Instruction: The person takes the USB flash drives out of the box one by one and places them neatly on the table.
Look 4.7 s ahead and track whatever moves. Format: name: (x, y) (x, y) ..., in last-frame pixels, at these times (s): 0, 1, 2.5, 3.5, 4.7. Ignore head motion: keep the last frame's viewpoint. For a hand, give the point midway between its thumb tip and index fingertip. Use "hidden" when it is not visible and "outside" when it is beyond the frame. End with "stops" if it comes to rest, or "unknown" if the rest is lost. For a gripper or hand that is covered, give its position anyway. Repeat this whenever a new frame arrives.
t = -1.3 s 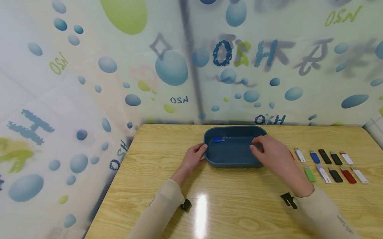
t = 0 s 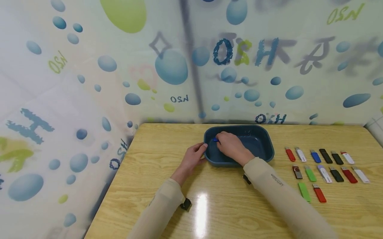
blue USB flash drive: (216, 140) hidden (231, 142) (249, 148) (295, 159)
right hand: (214, 141) (216, 146) (229, 144) (244, 150) (289, 160)

